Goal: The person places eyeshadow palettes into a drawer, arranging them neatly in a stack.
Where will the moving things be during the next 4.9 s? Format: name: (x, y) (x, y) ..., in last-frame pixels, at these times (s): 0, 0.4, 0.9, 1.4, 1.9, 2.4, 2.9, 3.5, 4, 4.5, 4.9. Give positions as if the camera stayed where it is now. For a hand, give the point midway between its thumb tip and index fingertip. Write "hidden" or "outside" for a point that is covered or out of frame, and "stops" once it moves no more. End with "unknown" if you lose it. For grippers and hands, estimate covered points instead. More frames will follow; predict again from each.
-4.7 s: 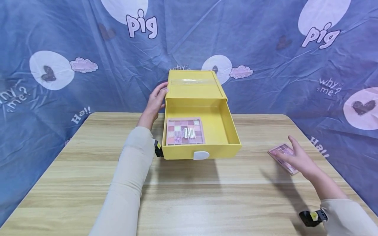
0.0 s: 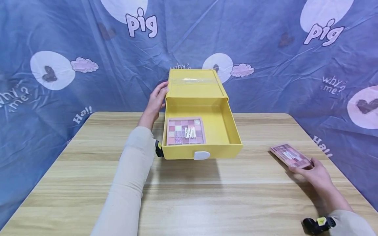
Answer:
pink eyeshadow palette: (291, 157) (288, 152) (288, 142) (285, 129) (279, 116) (272, 105) (256, 97) (232, 96) (211, 103) (199, 113) (194, 121)
right hand: (310, 164) (309, 159) (309, 149) (307, 135) (303, 121) (295, 108) (279, 100) (253, 98) (233, 105) (220, 113) (213, 120)

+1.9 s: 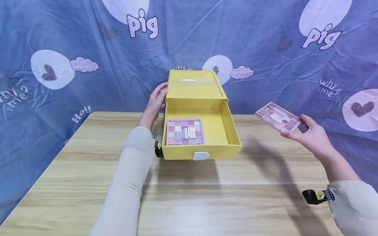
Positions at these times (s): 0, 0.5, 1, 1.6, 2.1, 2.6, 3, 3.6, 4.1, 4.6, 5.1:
pink eyeshadow palette: (278, 118) (271, 108) (255, 100) (232, 99) (212, 106) (200, 115) (194, 123) (191, 128) (187, 130) stops
right hand: (300, 123) (293, 111) (277, 103) (253, 101) (233, 107) (220, 115) (214, 122) (208, 126) (205, 128) unknown

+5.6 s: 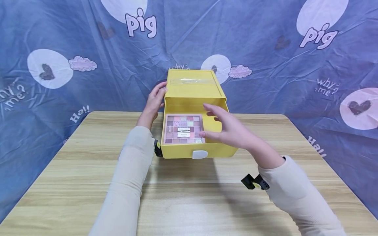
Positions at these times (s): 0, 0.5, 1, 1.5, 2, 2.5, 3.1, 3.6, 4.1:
pink eyeshadow palette: (184, 130) (184, 130) (184, 130) (184, 130) (184, 130) (184, 130) (183, 122) (183, 112) (183, 106)
yellow drawer with white handle: (198, 128) (198, 128) (198, 128) (198, 128) (198, 128) (198, 128) (199, 123) (197, 116) (196, 110)
right hand: (206, 120) (215, 127) (223, 150) (211, 172) (201, 166) (200, 161) (202, 153) (199, 140) (198, 131)

